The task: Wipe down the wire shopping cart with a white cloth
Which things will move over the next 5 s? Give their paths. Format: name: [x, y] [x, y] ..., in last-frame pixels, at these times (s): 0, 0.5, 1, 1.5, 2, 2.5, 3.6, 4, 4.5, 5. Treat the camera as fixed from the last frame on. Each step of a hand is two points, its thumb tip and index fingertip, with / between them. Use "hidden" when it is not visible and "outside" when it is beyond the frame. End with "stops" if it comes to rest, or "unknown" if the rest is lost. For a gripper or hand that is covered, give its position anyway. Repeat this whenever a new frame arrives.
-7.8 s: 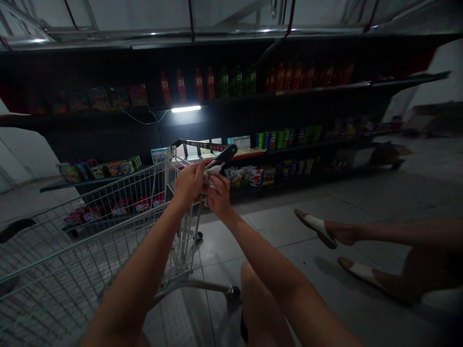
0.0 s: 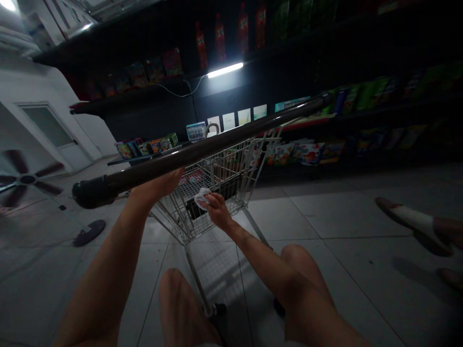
wire shopping cart: hidden [202, 191] [200, 190] [199, 189] [200, 186] [200, 185] [200, 189] [198, 189] [192, 190] [192, 190]
white cloth: [202, 198] [212, 164] [219, 161] [219, 201] [234, 189] [247, 156] [254, 148] [255, 157] [277, 156] [276, 168]
right hand: [205, 202]/[196, 200] [219, 172]/[209, 166] [223, 170]/[212, 164] [225, 202]/[217, 202] [237, 194]/[229, 193] [248, 168]/[244, 151] [255, 156]/[250, 138] [260, 148]/[262, 124] [273, 172]/[270, 152] [280, 176]/[269, 159]

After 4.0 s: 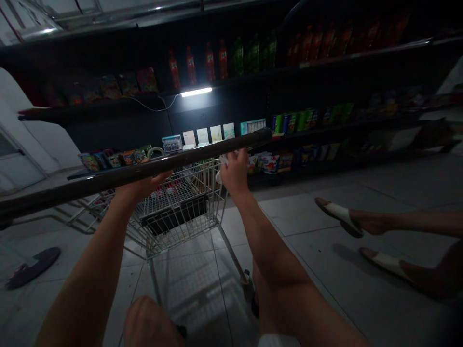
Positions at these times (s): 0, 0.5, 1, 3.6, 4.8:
wire shopping cart: [172, 200] [167, 201] [166, 202] [157, 203] [165, 202]
white cloth: [221, 170] [238, 168] [238, 178] [211, 204] [229, 184]
left hand: [167, 175]/[160, 161] [162, 173]/[151, 157] [214, 160]/[214, 156] [214, 161]/[212, 158] [208, 166]/[208, 163]
right hand: [225, 162]/[224, 143] [236, 182]/[232, 165] [241, 185]/[232, 171] [210, 214]/[205, 202] [231, 186]/[224, 171]

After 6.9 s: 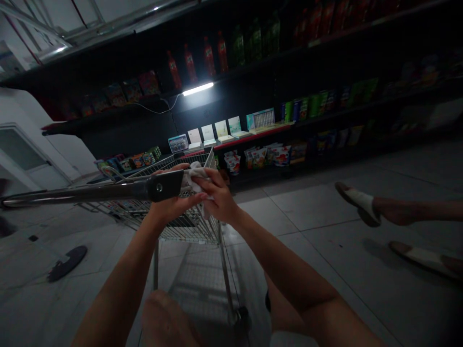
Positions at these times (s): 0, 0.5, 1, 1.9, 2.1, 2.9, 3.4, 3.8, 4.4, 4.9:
wire shopping cart: [174, 202] [181, 198] [177, 196] hidden hidden [180, 198] [183, 196] [180, 196] [181, 197] [186, 202]
white cloth: [197, 179] [195, 192] [191, 186] [187, 202] [186, 209] [197, 203] [195, 193] [179, 183] [176, 185] [217, 174]
left hand: [200, 195]/[195, 171] [189, 188]/[184, 176] [165, 199]/[164, 186] unknown
right hand: [204, 194]/[192, 177] [203, 204]/[190, 186] [195, 202]/[183, 186] [194, 211]/[181, 199] [191, 220]/[178, 208] [200, 214]/[192, 200] [198, 202]/[192, 190] [186, 191]/[178, 178] [184, 195]/[174, 183] [218, 186]/[214, 172]

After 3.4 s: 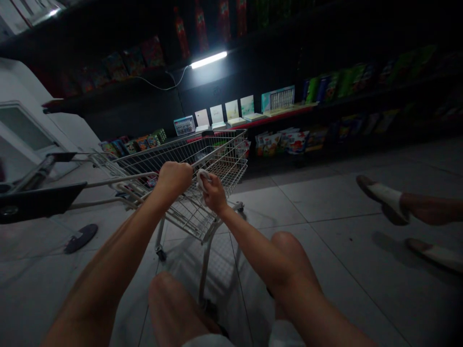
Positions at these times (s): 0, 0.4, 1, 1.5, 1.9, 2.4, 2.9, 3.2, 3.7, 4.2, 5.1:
white cloth: [203, 178] [186, 167] [182, 169] [228, 158] [200, 188] [219, 201] [185, 201] [189, 214] [204, 236] [214, 230] [217, 213]
left hand: [187, 172]/[184, 175] [176, 173]/[172, 175] [170, 180]/[160, 180] [160, 188]/[150, 187] [157, 190]/[149, 188] [160, 189]/[150, 188] [165, 193]/[151, 189] [174, 187]/[162, 186] [186, 193]/[178, 182] stops
right hand: [206, 189]/[199, 175] [192, 176]/[184, 162] [191, 181]/[180, 166] [229, 172]/[224, 155] [207, 196]/[194, 188] [220, 217]/[216, 200] [192, 209]/[181, 202] [195, 223]/[183, 217] [209, 239]/[199, 235] [218, 233]/[207, 227] [223, 221]/[213, 212]

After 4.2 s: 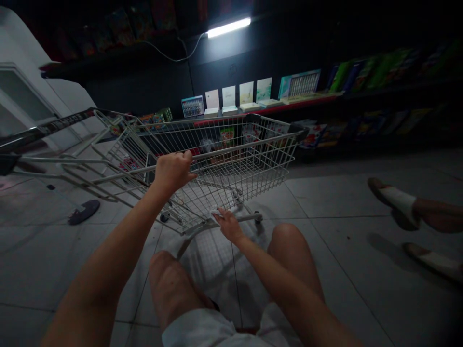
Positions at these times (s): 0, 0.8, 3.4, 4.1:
wire shopping cart: [205, 167] [203, 168] [192, 166] [185, 170]
white cloth: [217, 214] [223, 198] [248, 178] [248, 164]
left hand: [195, 173]/[187, 161] [195, 172]/[186, 161] [238, 147]/[224, 150] [228, 152]/[214, 156]
right hand: [221, 217]/[210, 211] [228, 206]/[218, 196] [239, 180]/[245, 167] [246, 181]/[246, 161]

